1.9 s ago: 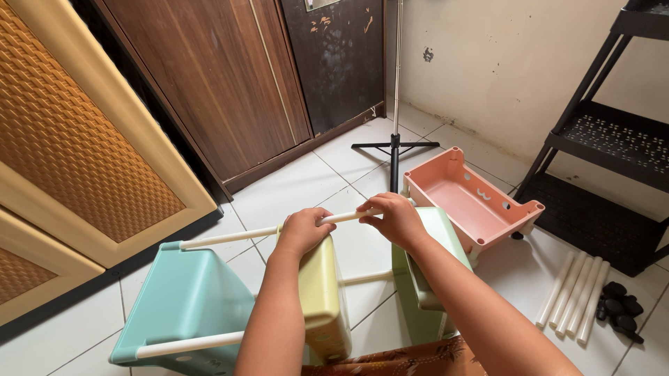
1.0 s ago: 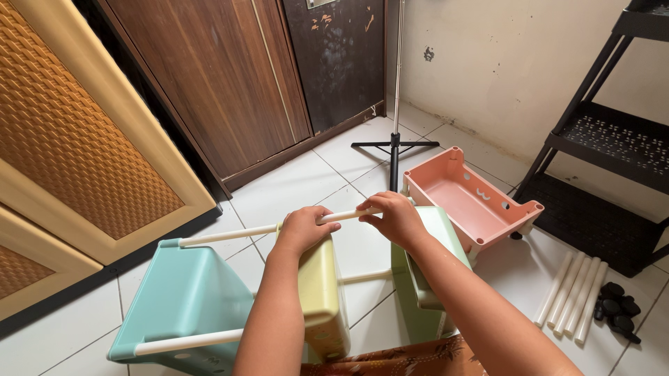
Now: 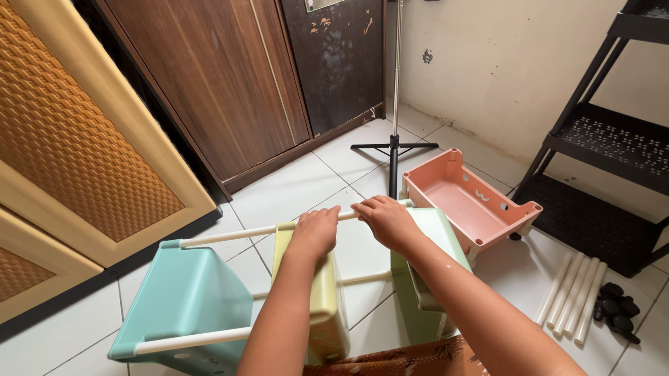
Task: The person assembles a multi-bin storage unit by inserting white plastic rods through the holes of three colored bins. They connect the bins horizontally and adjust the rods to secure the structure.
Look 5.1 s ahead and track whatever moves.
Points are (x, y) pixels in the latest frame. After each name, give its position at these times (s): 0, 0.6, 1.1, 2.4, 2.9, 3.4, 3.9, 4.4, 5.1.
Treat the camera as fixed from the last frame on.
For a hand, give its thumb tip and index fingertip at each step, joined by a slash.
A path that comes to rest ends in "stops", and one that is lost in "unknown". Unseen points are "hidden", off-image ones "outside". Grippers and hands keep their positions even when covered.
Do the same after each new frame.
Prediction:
white plastic rod: (359, 213) (356, 213) (359, 215) (368, 211) (372, 206) (370, 206) (369, 205) (366, 196) (369, 194)
left hand: (330, 222)/(338, 209) (337, 221)/(337, 216) (343, 221)/(337, 214) (339, 227)/(333, 218) (333, 220)/(326, 216) (329, 219)/(322, 215) (328, 219)/(325, 215) (312, 207)/(295, 192) (311, 215)/(301, 227)
right hand: (361, 217)/(353, 206) (362, 217)/(353, 209) (367, 215)/(364, 211) (371, 214)/(367, 209) (373, 211)/(369, 205) (372, 212)/(373, 204) (372, 211)/(380, 204) (377, 203)/(389, 204) (371, 203)/(386, 200)

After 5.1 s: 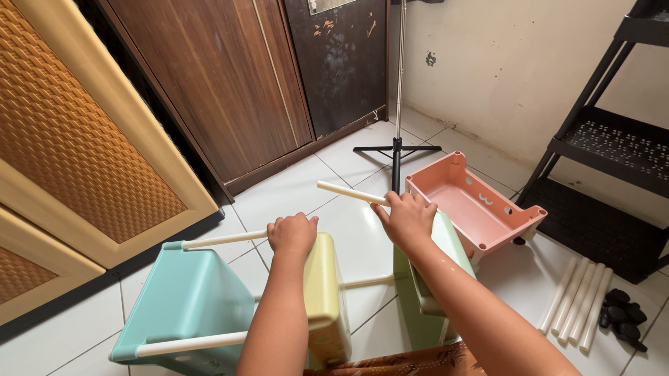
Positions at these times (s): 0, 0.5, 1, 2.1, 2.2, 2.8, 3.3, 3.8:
white plastic rod: (373, 198) (372, 203) (310, 184) (297, 206) (297, 206) (292, 207) (279, 227) (287, 252)
storage rack with teal, yellow and green bins: (315, 288) (315, 288) (315, 288) (315, 288) (315, 288) (316, 291) (310, 336) (311, 369)
left hand: (314, 219)/(304, 231) (331, 215)/(328, 193) (310, 206)/(303, 209) (298, 215)/(288, 222) (298, 216)/(288, 223) (291, 222)/(282, 219) (278, 243)/(278, 242) (294, 277)/(283, 266)
right hand: (375, 207)/(390, 204) (377, 205)/(372, 196) (384, 210)/(402, 178) (392, 210)/(399, 209) (392, 210)/(398, 209) (393, 213)/(399, 212) (391, 228)/(409, 233) (413, 266)/(408, 253)

